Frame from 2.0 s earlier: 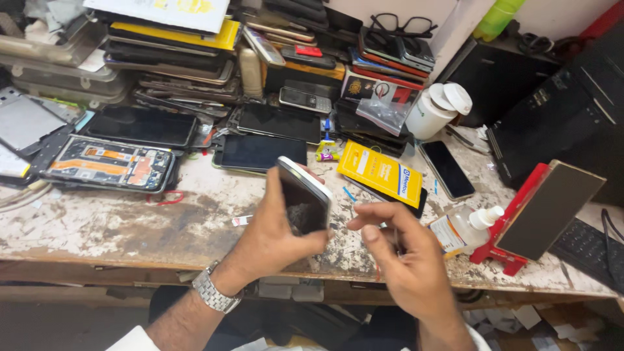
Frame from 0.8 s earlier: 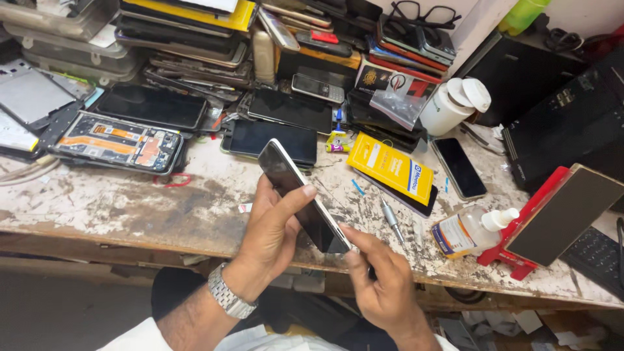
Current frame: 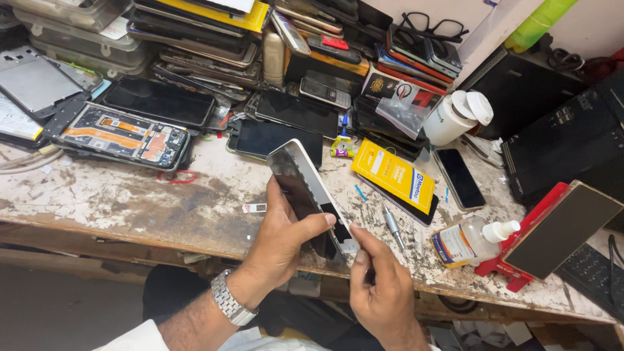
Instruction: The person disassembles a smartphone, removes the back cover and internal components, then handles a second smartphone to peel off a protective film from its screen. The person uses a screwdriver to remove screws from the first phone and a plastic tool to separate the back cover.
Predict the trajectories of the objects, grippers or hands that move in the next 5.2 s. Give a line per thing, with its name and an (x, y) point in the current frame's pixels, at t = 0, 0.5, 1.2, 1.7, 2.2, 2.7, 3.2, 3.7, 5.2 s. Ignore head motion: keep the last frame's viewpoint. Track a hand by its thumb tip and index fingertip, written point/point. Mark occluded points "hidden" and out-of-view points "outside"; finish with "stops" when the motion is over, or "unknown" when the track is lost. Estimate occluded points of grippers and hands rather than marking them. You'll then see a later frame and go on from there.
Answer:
smartphone with yellow-edged battery: (306, 203) (294, 205) (259, 221) (176, 257) (177, 261) (216, 242) (258, 213) (315, 223) (235, 197)
white phone back cover: (317, 190) (303, 193) (305, 181) (258, 172) (230, 184) (253, 189) stops
silver precision screwdriver: (393, 227) (393, 227) (393, 227) (393, 227) (393, 227) (393, 227) hidden hidden (363, 193)
thin flat grey pry tool: (349, 247) hidden hidden hidden hidden (291, 185) (326, 195) hidden (289, 184)
left hand: (327, 221)/(300, 165) (311, 217)/(294, 175) (242, 197)/(273, 170) (171, 246)/(211, 191) (174, 238)/(209, 205) (170, 196)/(254, 185) (219, 177)/(276, 156) (219, 204)/(312, 218) (203, 163)/(263, 159)
right hand: (360, 251)/(357, 228) (347, 257)/(336, 236) (356, 240)/(354, 216) (337, 197)/(331, 185) (309, 195)/(304, 187) (313, 199)/(309, 189) (334, 212)/(338, 191) (375, 206)/(371, 189) (348, 200)/(356, 185)

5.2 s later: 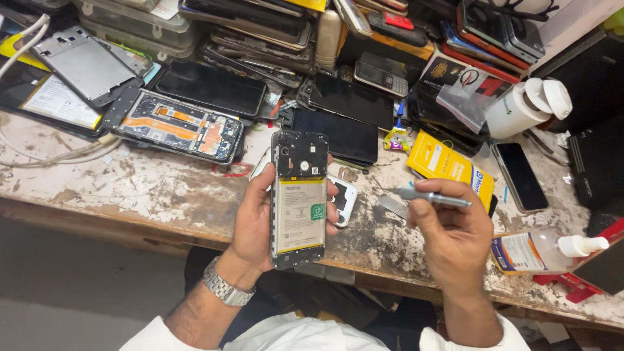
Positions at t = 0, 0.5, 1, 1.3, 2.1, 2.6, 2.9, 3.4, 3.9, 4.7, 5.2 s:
smartphone with yellow-edged battery: (299, 199) (299, 204) (299, 207) (300, 208) (290, 205) (287, 204) (290, 213) stops
silver precision screwdriver: (432, 198) (376, 193) (363, 190) (363, 189) (352, 180) (353, 183) (343, 184) (339, 191) (341, 189) (344, 190) (346, 188)
left hand: (268, 163)/(328, 159) (265, 164)/(325, 165) (267, 170)/(325, 177) (269, 172)/(327, 181) (263, 167)/(312, 173) (259, 166)/(309, 175) (260, 177)/(316, 186) (260, 170)/(318, 176) (258, 171)/(317, 177) (261, 172)/(317, 181) (258, 171)/(313, 179)
right hand: (415, 205)/(424, 189) (376, 206)/(395, 189) (363, 202)/(377, 189) (361, 200)/(376, 186) (354, 184)/(355, 168) (346, 184)/(347, 172) (340, 187)/(343, 177) (342, 200)/(343, 186) (342, 199)/(344, 186) (351, 198)/(347, 173) (347, 195)/(348, 182)

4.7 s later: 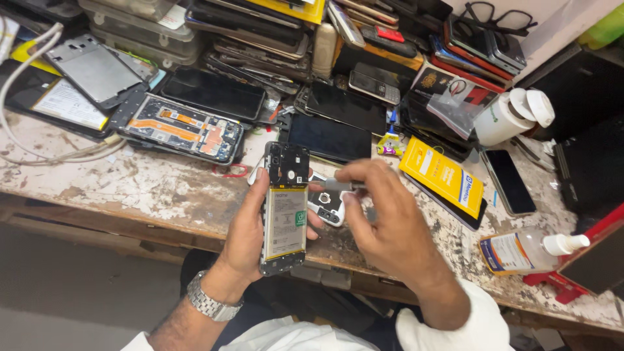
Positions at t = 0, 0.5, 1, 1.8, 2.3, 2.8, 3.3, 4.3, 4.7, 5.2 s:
silver precision screwdriver: (337, 185) (340, 185) (336, 186) (322, 187) (328, 185) (345, 176) (341, 185) (319, 191) (328, 187) (344, 178)
right hand: (344, 193)/(340, 170) (340, 191)/(342, 179) (340, 193)/(340, 181) (331, 206)/(327, 191) (336, 197)/(334, 179) (349, 188)/(349, 173) (347, 195)/(347, 181) (324, 194)/(321, 173) (317, 199)/(323, 172) (342, 183)/(342, 171)

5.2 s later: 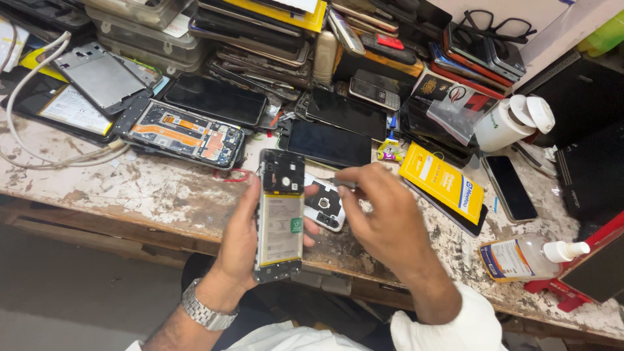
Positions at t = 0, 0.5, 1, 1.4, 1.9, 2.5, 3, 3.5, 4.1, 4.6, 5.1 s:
smartphone with yellow-edged battery: (281, 216) (287, 215) (287, 228) (288, 229) (284, 227) (282, 225) (283, 224) (284, 227) (284, 225) (284, 227) (279, 227)
silver precision screwdriver: (343, 183) (353, 182) (351, 181) (350, 181) (351, 176) (350, 175) (333, 187) (333, 180) (332, 178) (337, 178) (333, 183)
left hand: (250, 178)/(306, 185) (257, 175)/(317, 186) (254, 182)/(315, 189) (258, 184)/(313, 187) (256, 183)/(310, 186) (253, 180)/(308, 187) (255, 178)/(313, 182) (256, 181)/(318, 187) (260, 181)/(314, 182) (258, 182)/(313, 188) (250, 183)/(304, 182)
right hand: (341, 189)/(341, 177) (351, 191)/(353, 175) (352, 190)/(356, 177) (346, 190)/(353, 174) (352, 186)/(359, 163) (341, 179)/(347, 166) (332, 194)/(336, 183) (329, 188)/(333, 176) (334, 189)/(339, 173) (323, 193)/(341, 161) (330, 185)/(329, 175)

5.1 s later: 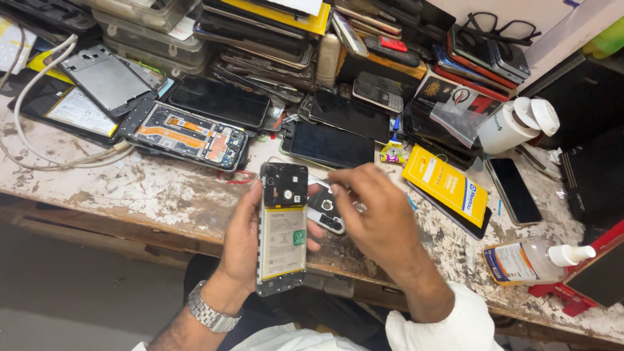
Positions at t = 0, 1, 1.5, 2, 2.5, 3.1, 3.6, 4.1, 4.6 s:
smartphone with yellow-edged battery: (283, 229) (291, 233) (288, 237) (305, 256) (305, 259) (301, 263) stops
silver precision screwdriver: (336, 185) (345, 188) (323, 192) (369, 196) (414, 180) (361, 232) (365, 228) (345, 229) (342, 227)
left hand: (253, 185)/(307, 185) (259, 184)/(326, 190) (251, 190)/(319, 204) (268, 207)/(345, 209) (272, 209)/(343, 213) (282, 228)/(328, 233) (283, 218)/(333, 240) stops
right hand: (334, 187)/(333, 177) (348, 195)/(353, 181) (327, 208)/(335, 193) (374, 207)/(379, 192) (437, 165)/(415, 170) (339, 216)/(341, 203) (342, 209)/(340, 195) (350, 227)/(334, 202) (346, 225)/(334, 202)

